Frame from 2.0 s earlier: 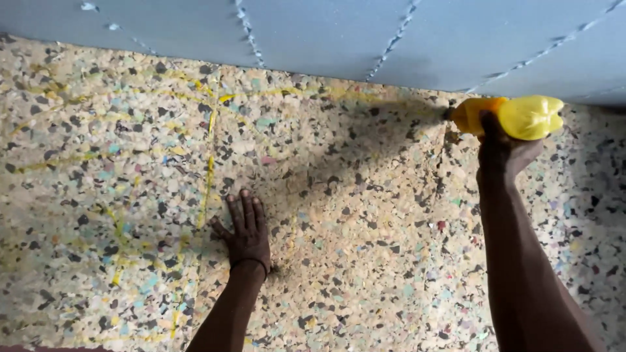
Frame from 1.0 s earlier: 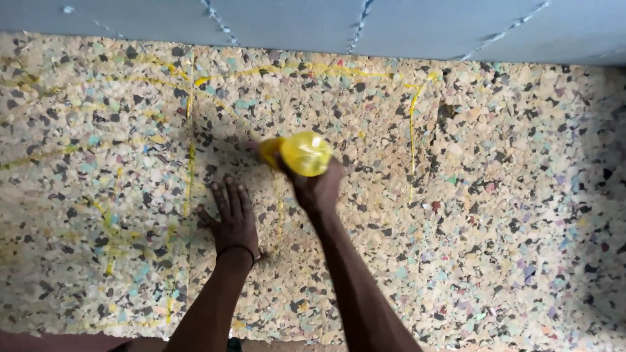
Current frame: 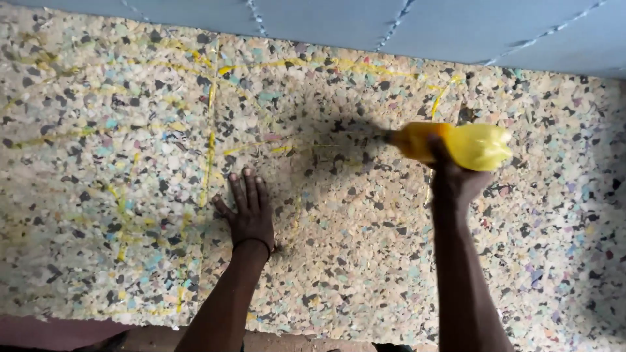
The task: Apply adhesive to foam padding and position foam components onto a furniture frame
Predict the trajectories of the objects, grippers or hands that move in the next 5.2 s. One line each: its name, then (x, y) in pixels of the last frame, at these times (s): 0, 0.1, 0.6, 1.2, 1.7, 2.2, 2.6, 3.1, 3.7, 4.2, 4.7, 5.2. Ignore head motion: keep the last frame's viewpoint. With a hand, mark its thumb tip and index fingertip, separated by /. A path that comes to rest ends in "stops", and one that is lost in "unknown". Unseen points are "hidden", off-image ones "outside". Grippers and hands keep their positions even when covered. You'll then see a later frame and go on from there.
yellow plastic adhesive bottle: (451, 144) (468, 142) (381, 97) (463, 162) (475, 238) outside (316, 350) outside (306, 350) outside (233, 258) (224, 278)
left hand: (263, 208)/(257, 179) (263, 206)/(257, 178) (261, 208)/(257, 177) (265, 212)/(257, 178) (254, 203)/(256, 182) (268, 249)/(249, 180) (264, 251)/(249, 180) (259, 247)/(247, 181) (260, 245)/(245, 179) (241, 253)/(234, 230) outside (177, 348)/(204, 333)
right hand: (428, 128)/(455, 130) (440, 120)/(472, 127) (355, 129)/(374, 118) (433, 216)/(450, 213) (433, 262)/(463, 257) (461, 349)/outside (312, 343)/(326, 344) outside (288, 339)/(311, 340) outside (210, 270)/(241, 254) (201, 284)/(227, 266)

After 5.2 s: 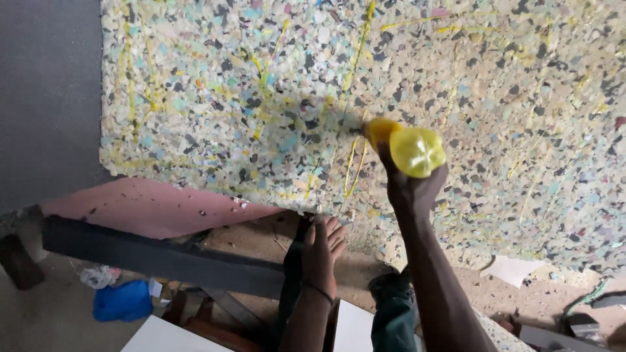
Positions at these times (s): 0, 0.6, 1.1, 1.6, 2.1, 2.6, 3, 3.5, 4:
yellow plastic adhesive bottle: (403, 146) (470, 202) (471, 203) (483, 205) (482, 171) (497, 147) (506, 166) (498, 161) (526, 179)
left hand: (319, 222)/(332, 217) (297, 199)/(313, 199) (385, 155)/(375, 152) (521, 267)/(463, 174) (558, 196)/(487, 161) (603, 161)/(509, 128) (605, 194)/(533, 138) (621, 189)/(519, 129) (612, 220)/(550, 145)
right hand: (381, 147)/(400, 137) (444, 199)/(472, 198) (445, 197)/(469, 205) (464, 207)/(483, 192) (457, 202)/(481, 165) (468, 209)/(484, 165) (461, 225)/(483, 163) (462, 197)/(482, 158) (505, 176)/(486, 163)

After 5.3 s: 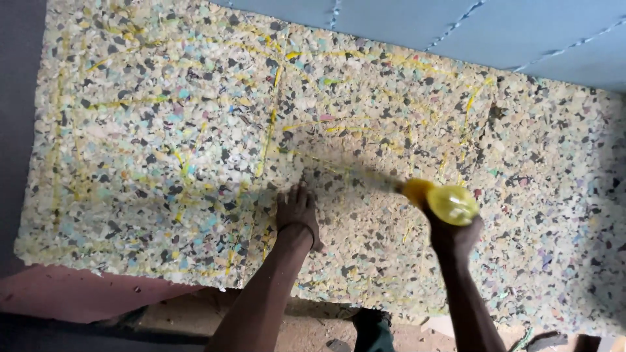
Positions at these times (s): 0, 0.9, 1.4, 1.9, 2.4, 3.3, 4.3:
yellow plastic adhesive bottle: (439, 200) (504, 120) (404, 63) (318, 84) (256, 112) (248, 212) (237, 99)
left hand: (324, 245)/(311, 194) (323, 247)/(313, 192) (323, 232)/(314, 192) (334, 234)/(317, 196) (243, 285)/(233, 261) (202, 284)/(195, 260) (184, 294)/(180, 272)
right hand: (435, 196)/(434, 186) (481, 115)/(517, 116) (383, 58)/(414, 58) (295, 94)/(320, 78) (240, 118)/(259, 104) (228, 221)/(254, 205) (223, 112)/(247, 91)

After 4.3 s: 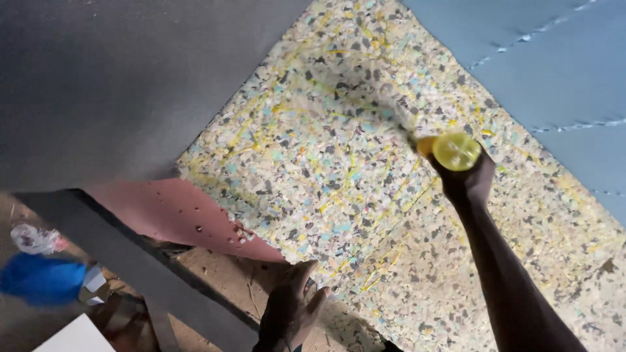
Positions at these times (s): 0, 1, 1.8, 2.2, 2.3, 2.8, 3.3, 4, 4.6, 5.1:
yellow plastic adhesive bottle: (448, 151) outside outside (423, 319) (461, 351) (445, 349) outside outside (419, 344) (379, 297)
left hand: (327, 286)/(319, 261) outside/(419, 327) outside/(405, 332) outside/(390, 344) outside/(395, 339) outside/(386, 345) outside outside/(398, 331) (346, 301)/(327, 283) (316, 304)/(305, 286)
right hand: (431, 154)/(456, 148) outside outside (423, 325)/(428, 316) outside/(469, 351) outside/(446, 344) outside outside (408, 340)/(415, 342) (366, 300)/(377, 290)

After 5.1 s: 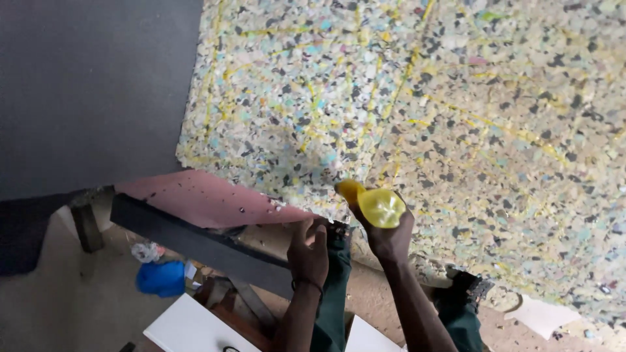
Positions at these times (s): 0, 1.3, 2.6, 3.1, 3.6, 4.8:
yellow plastic adhesive bottle: (370, 201) outside outside outside outside outside
left hand: (320, 228)/(312, 217) (384, 234)/(359, 198) (522, 278)/(490, 232) (571, 265)/(532, 214) outside outside
right hand: (353, 206)/(369, 196) outside outside outside outside outside

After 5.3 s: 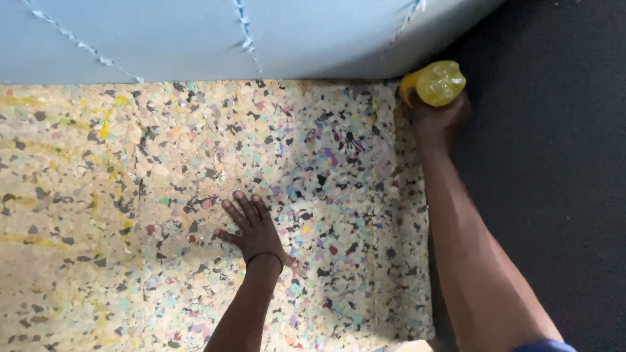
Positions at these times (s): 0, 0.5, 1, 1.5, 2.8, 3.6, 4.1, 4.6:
yellow plastic adhesive bottle: (432, 84) (435, 239) (419, 302) (424, 310) (435, 323) outside outside outside
left hand: (271, 241)/(255, 194) (258, 222)/(254, 197) (298, 267)/(249, 199) (289, 265)/(251, 199) (296, 267)/(246, 199) stops
right hand: (415, 95)/(439, 90) (415, 236)/(440, 236) (402, 294)/(428, 291) (399, 302)/(424, 302) (416, 316)/(442, 320) (419, 338)/(446, 343) outside outside

